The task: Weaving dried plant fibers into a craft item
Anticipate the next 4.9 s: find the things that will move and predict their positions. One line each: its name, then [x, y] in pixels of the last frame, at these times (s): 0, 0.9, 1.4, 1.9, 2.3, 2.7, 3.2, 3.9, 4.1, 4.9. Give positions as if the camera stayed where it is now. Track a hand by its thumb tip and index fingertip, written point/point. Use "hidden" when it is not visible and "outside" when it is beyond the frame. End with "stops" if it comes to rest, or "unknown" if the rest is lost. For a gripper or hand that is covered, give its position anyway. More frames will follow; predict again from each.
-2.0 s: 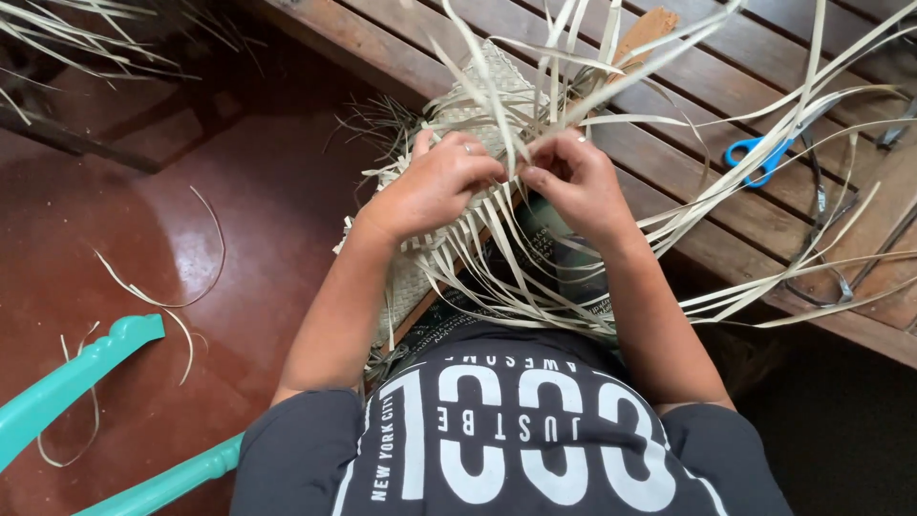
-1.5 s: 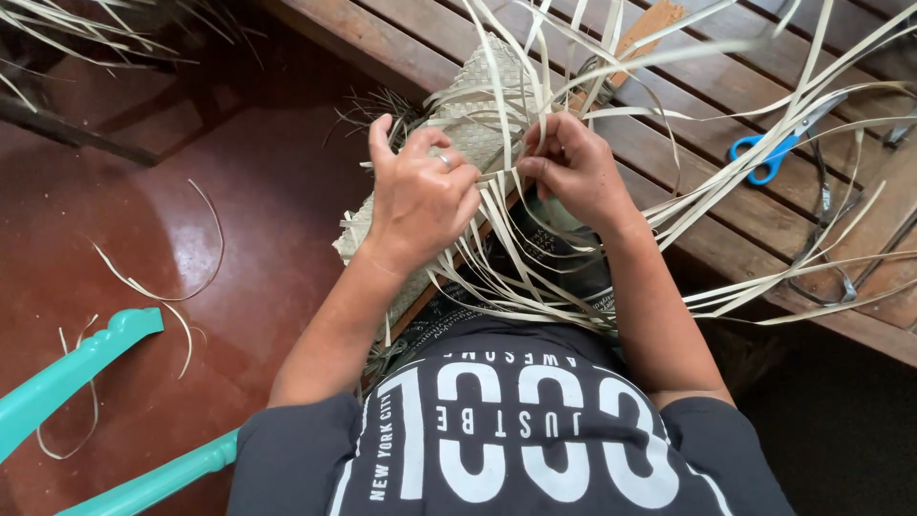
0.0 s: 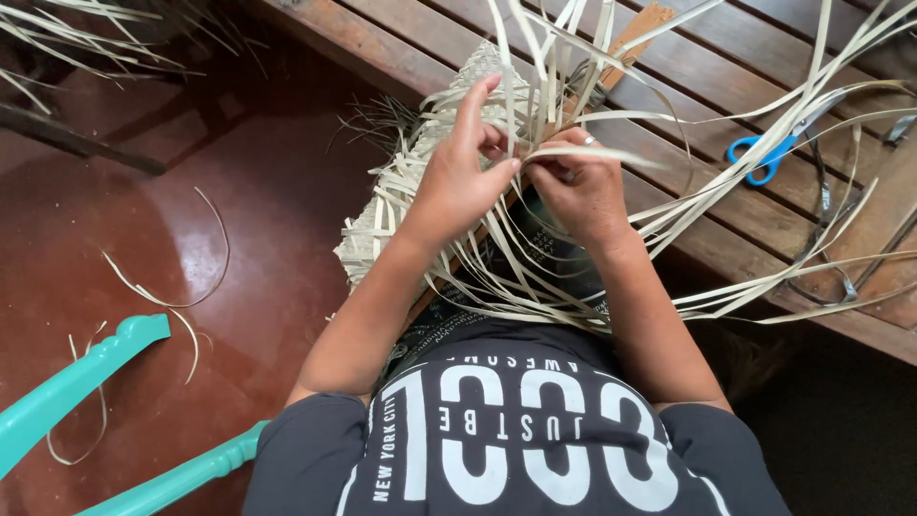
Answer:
left hand: [518, 166]/[497, 77] [326, 123]/[314, 80] [521, 172]/[505, 180] [361, 122]/[360, 134] [502, 184]/[503, 177] [505, 191]/[495, 183] [506, 188]/[509, 188] [499, 194]/[495, 198] [501, 197]/[502, 198] [489, 175]/[494, 181]
right hand: [528, 164]/[530, 160] [525, 176]/[518, 165] [525, 177]/[525, 173] [523, 184]/[521, 181] [514, 183]/[518, 182] [543, 178]/[536, 194] [531, 180]/[529, 183] [494, 161]/[510, 157] [513, 151]/[524, 151] [514, 198]/[516, 191]

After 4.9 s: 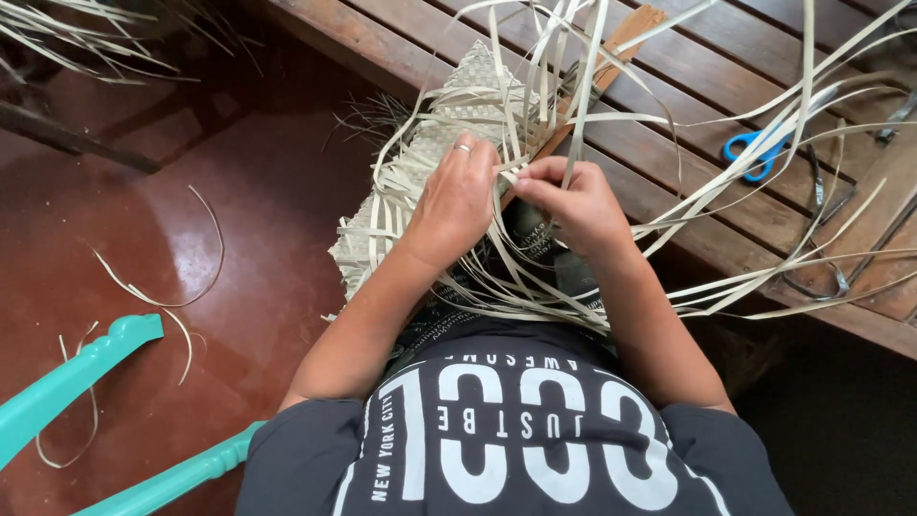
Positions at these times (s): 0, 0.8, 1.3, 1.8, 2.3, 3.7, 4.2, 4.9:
left hand: [488, 169]/[494, 174] [510, 176]/[510, 171] [510, 168]/[505, 170] [511, 171]/[511, 169] [519, 166]/[509, 164] [531, 161]/[528, 151] [530, 167]/[528, 163] [535, 152]/[527, 158]
right hand: [513, 191]/[515, 185] [508, 144]/[516, 135] [542, 173]/[558, 167] [528, 147]/[532, 145] [514, 140]/[524, 135] [524, 155]/[535, 138] [556, 150]/[568, 150] [562, 201]/[533, 161]

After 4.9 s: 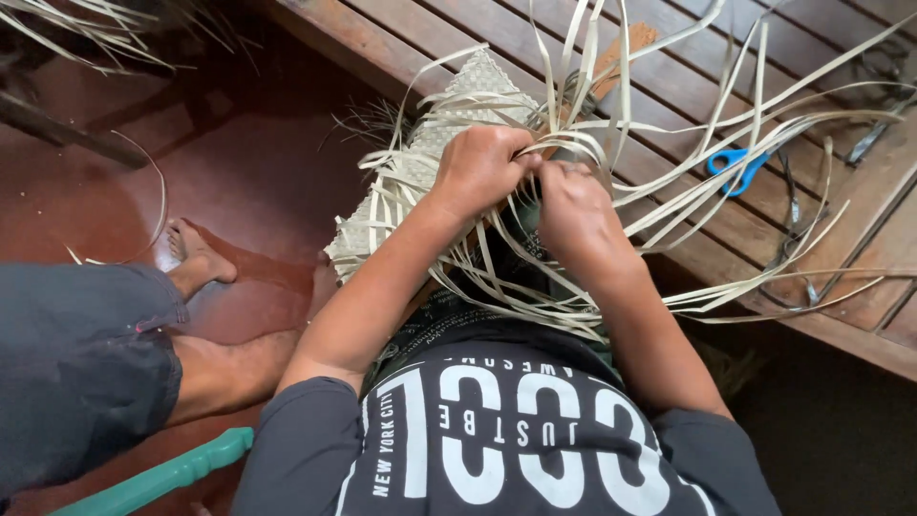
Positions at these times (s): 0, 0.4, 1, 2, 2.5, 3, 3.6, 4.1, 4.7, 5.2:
woven palm-fiber mat with loose strips: [441, 175] [451, 174] [432, 188] [405, 217] [387, 217] [389, 220] [411, 213] [382, 207] stops
left hand: [537, 155]/[528, 161] outside/[491, 5] [497, 192]/[485, 191] unknown
right hand: [562, 204]/[535, 164] [592, 248]/[577, 241] [526, 179]/[519, 169] [488, 180]/[476, 169] [475, 160]/[466, 138] [442, 304]/[439, 268] [620, 373]/[635, 365] [438, 211]/[426, 143] [427, 195]/[408, 117] [427, 164]/[407, 121]

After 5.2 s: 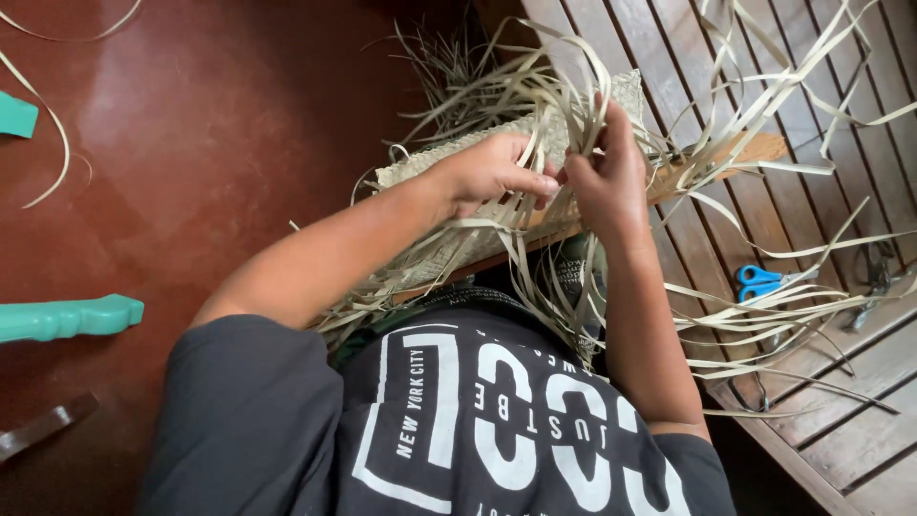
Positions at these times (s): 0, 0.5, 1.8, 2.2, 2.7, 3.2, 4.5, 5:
woven palm-fiber mat with loose strips: [509, 175] [507, 184] [517, 183] [513, 178] [515, 177] hidden [529, 193] [535, 191]
left hand: [555, 191]/[553, 180] [740, 90]/outside [586, 219]/[580, 229] [575, 292]/[644, 260] [730, 225]/[798, 216] unknown
right hand: [578, 163]/[583, 112] [591, 167]/[592, 138] [556, 257]/[586, 239] [573, 305]/[600, 276] unknown

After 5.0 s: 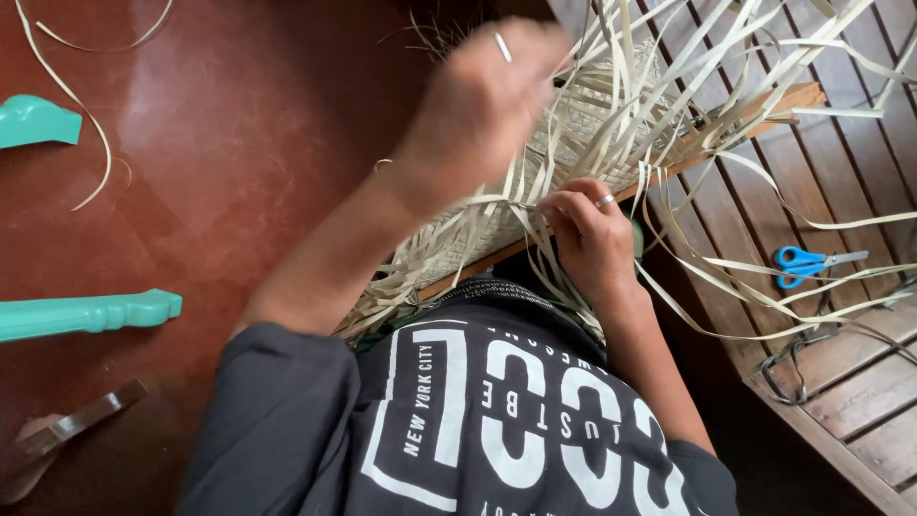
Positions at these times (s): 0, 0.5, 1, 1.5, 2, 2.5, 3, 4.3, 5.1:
woven palm-fiber mat with loose strips: [537, 165] [519, 171] [488, 194] [502, 202] [533, 179] [530, 169] [520, 171] [524, 169] [535, 178]
left hand: [532, 84]/[546, 76] [476, 245]/[444, 239] [356, 259]/[355, 233] [125, 282]/outside [520, 203]/[519, 216] [535, 198]/[531, 201] [352, 47]/[357, 37] [512, 233]/[500, 242] [524, 256]/[505, 259]
right hand: [549, 206]/[545, 204] [543, 210]/[534, 199] [542, 210]/[535, 201] [413, 320]/[381, 302] [541, 203]/[535, 206] [556, 197]/[549, 203] [544, 205]/[545, 208] [553, 226]/[529, 243] [613, 213]/[620, 215]

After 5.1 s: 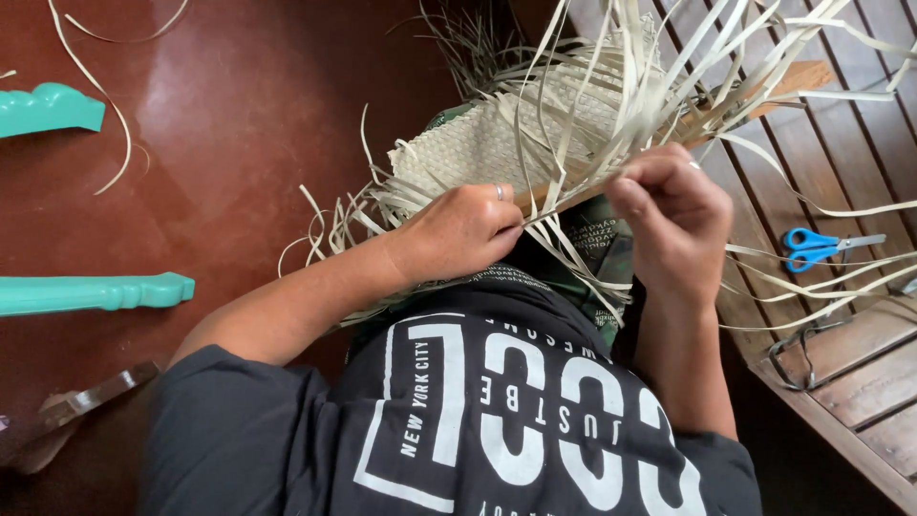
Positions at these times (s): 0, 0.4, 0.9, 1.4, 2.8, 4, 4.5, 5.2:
left hand: [519, 232]/[499, 236] [527, 235]/[502, 240] [519, 220]/[505, 237] [518, 222]/[503, 225] [522, 226]/[513, 231] [522, 216]/[524, 217] [538, 216]/[534, 216] [543, 216]/[526, 217]
right hand: [603, 183]/[612, 186] [549, 234]/[538, 220] [613, 82]/[620, 84] [539, 201]/[558, 201] [559, 286]/[562, 275] [528, 206]/[540, 199] [529, 276]/[541, 269] [613, 214]/[613, 211]

